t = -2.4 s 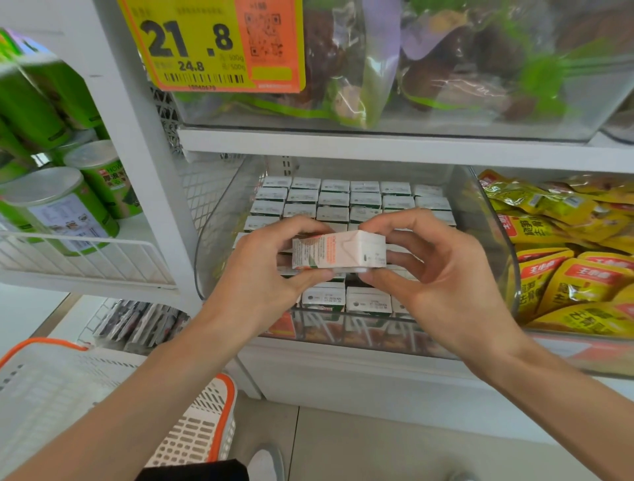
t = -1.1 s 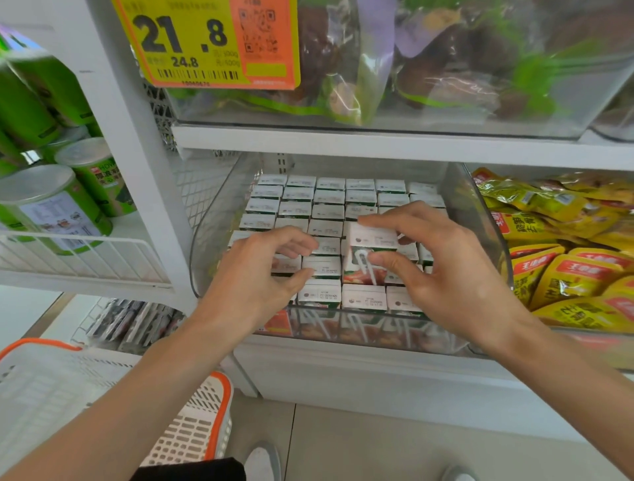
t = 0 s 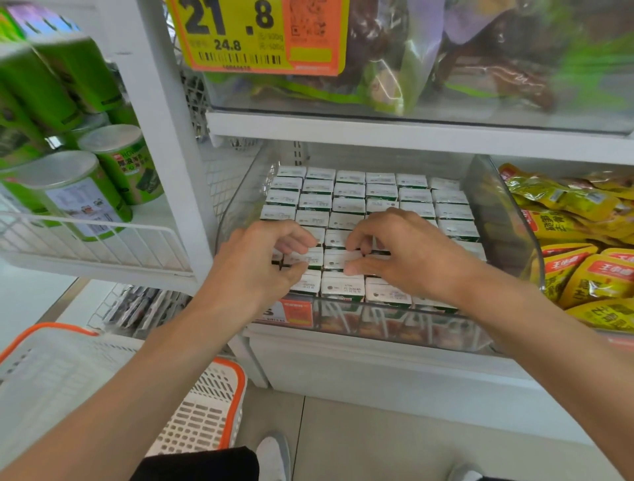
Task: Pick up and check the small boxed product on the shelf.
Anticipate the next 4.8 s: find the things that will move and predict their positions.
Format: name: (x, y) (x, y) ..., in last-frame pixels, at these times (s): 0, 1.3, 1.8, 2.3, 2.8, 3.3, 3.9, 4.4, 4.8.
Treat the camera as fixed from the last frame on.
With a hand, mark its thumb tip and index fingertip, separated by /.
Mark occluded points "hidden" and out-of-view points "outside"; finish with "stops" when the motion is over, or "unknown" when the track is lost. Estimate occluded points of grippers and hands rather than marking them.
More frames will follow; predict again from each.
small apple juice carton: (342, 260) (354, 229) (375, 234) (377, 239) (379, 241) (378, 238) (385, 237) (384, 229) (391, 242)
left hand: (307, 265)/(317, 248) (344, 232)/(351, 212) (341, 240)/(359, 218) (367, 250)/(381, 226) (364, 248)/(360, 220) (362, 243)/(362, 217) (369, 240)/(373, 216) (364, 237)/(375, 219) (372, 251)/(375, 229)
right hand: (343, 267)/(348, 247) (376, 240)/(383, 209) (400, 243)/(398, 231) (390, 249)/(381, 233) (393, 249)/(386, 235) (393, 245)/(389, 238) (396, 245)/(394, 234) (409, 231)/(392, 216) (404, 238)/(397, 218)

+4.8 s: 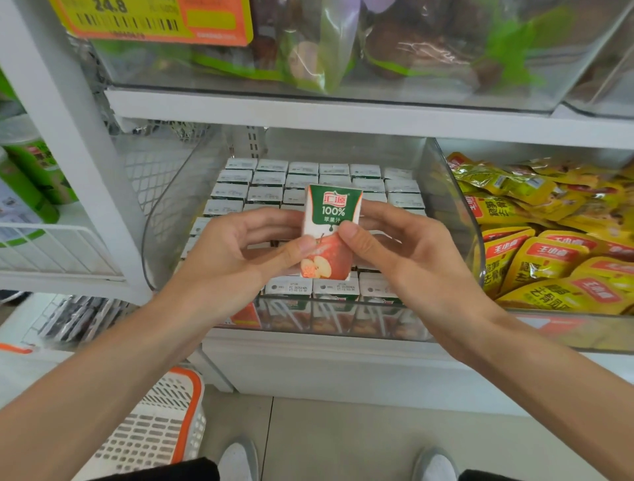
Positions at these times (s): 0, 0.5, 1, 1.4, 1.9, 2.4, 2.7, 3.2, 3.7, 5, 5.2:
small apple juice carton: (330, 232) (336, 232) (333, 232) (323, 235) (332, 229) (327, 236) (332, 232) (327, 226) (340, 229) (309, 223) (296, 228)
left hand: (310, 242)/(316, 220) (308, 238)/(319, 223) (311, 241)/(319, 216) (318, 241)/(328, 212) (310, 232)/(320, 210) (307, 247)/(315, 216) (308, 257)/(308, 210) (314, 241)/(313, 204) (302, 231)/(325, 191) (260, 244)/(271, 200) (245, 243)/(259, 205)
right hand: (345, 228)/(339, 207) (355, 231)/(354, 212) (356, 229)/(351, 224) (339, 224)/(327, 216) (358, 216)/(342, 223) (331, 243)/(322, 221) (335, 257)/(339, 211) (340, 242)/(341, 203) (357, 213)/(338, 227) (324, 233)/(338, 194) (308, 236)/(320, 195)

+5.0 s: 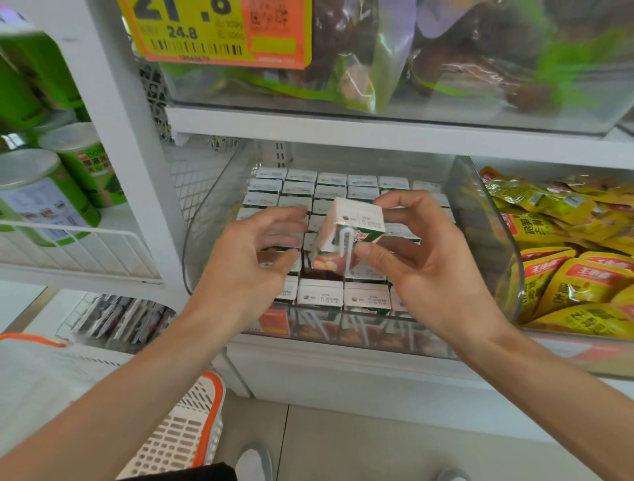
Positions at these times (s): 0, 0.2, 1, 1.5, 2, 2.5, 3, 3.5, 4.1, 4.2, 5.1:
small apple juice carton: (345, 236) (331, 240) (321, 265) hidden hidden hidden hidden hidden hidden hidden hidden
small apple juice carton: (284, 262) (284, 262) (284, 262) (284, 262) (283, 256) (313, 239) (356, 239) (358, 235) (352, 246) stops
left hand: (294, 254)/(307, 211) (279, 252)/(294, 216) (274, 259)/(288, 234) (257, 263)/(270, 240) (259, 267)/(270, 235) (302, 246)/(310, 214) (340, 239)/(357, 220) (339, 240)/(350, 210) (355, 254)/(369, 232) (355, 253)/(370, 233) (358, 262)/(367, 237)
right hand: (359, 247)/(374, 209) (343, 249)/(357, 209) (325, 273)/(324, 249) (276, 267)/(284, 246) (280, 261)/(290, 243) (338, 209)/(331, 195) (384, 254)/(385, 229) (387, 242)/(376, 231) (374, 239)/(367, 219) (374, 239)/(369, 222) (384, 236)/(373, 240)

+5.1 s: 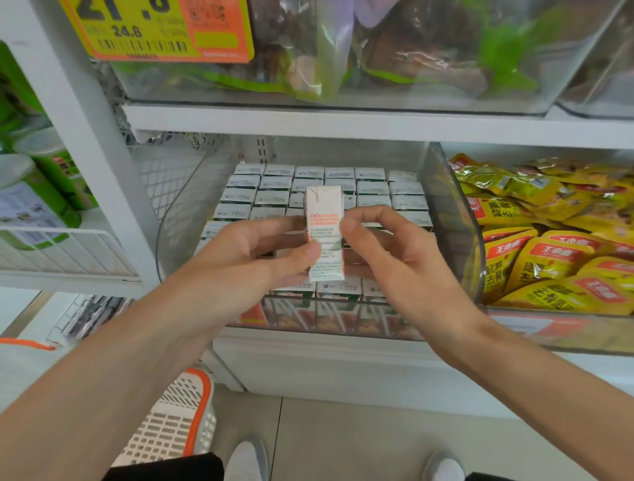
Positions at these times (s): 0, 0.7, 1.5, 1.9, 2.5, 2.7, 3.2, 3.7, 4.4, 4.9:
small apple juice carton: (325, 233) (317, 231) (322, 237) (321, 237) (318, 237) (317, 238) (317, 233) (326, 235) (324, 228) (308, 221)
left hand: (322, 249)/(331, 225) (300, 238)/(304, 221) (306, 242)/(313, 215) (305, 241)/(310, 215) (305, 230)/(305, 199) (309, 236)/(320, 209) (306, 230)/(309, 201) (308, 260)/(317, 212) (326, 277)/(315, 188) (320, 246)/(303, 183)
right hand: (348, 223)/(339, 228) (339, 235)/(334, 233) (338, 242)/(330, 215) (337, 242)/(341, 216) (325, 248)/(331, 220) (320, 251)/(328, 211) (329, 249)/(335, 221) (321, 270)/(331, 205) (328, 234)/(347, 189) (339, 224)/(333, 215)

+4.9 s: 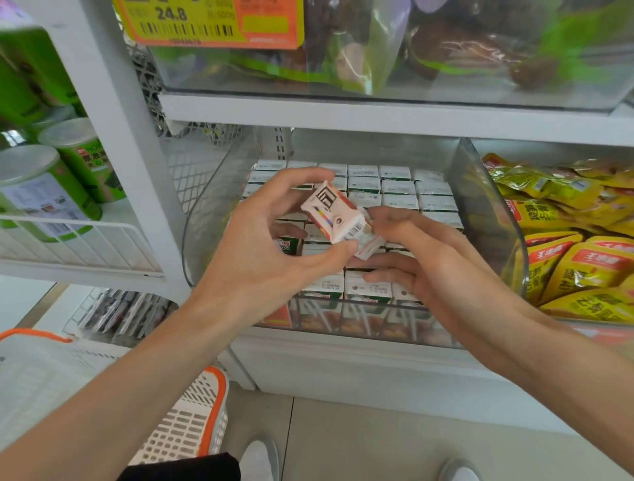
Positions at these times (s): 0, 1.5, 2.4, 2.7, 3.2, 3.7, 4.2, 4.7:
small apple juice carton: (342, 220) (348, 217) (352, 228) (312, 229) (289, 225) (280, 221) (275, 237) (275, 254)
left hand: (356, 247)/(339, 180) (340, 244)/(328, 194) (338, 253)/(329, 211) (328, 270)/(325, 186) (320, 282)/(279, 208) (244, 250)/(239, 223) (237, 249)/(231, 230) (216, 250)/(210, 235)
right hand: (373, 224)/(365, 214) (368, 243)/(370, 213) (341, 252)/(352, 203) (330, 248)/(326, 201) (299, 220)/(307, 197) (297, 212)/(286, 174) (284, 237)/(269, 206) (252, 245)/(253, 229)

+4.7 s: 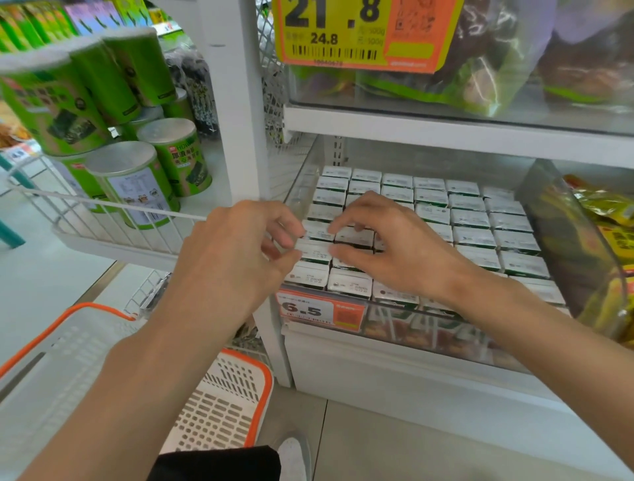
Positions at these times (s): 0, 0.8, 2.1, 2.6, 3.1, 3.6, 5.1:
small apple juice carton: (313, 249) (313, 248) (439, 266) (442, 261) (441, 261) (448, 259) (450, 263)
left hand: (302, 252)/(301, 237) (302, 248)/(303, 234) (412, 249)/(427, 244) (400, 253)/(418, 235) (425, 263)/(438, 247) (421, 241)/(431, 239) (429, 305)/(447, 231)
right hand: (332, 249)/(330, 234) (314, 260)/(315, 239) (447, 266)/(452, 252) (455, 263)/(450, 258) (446, 255)/(424, 248) (452, 259)/(435, 244) (433, 312)/(444, 250)

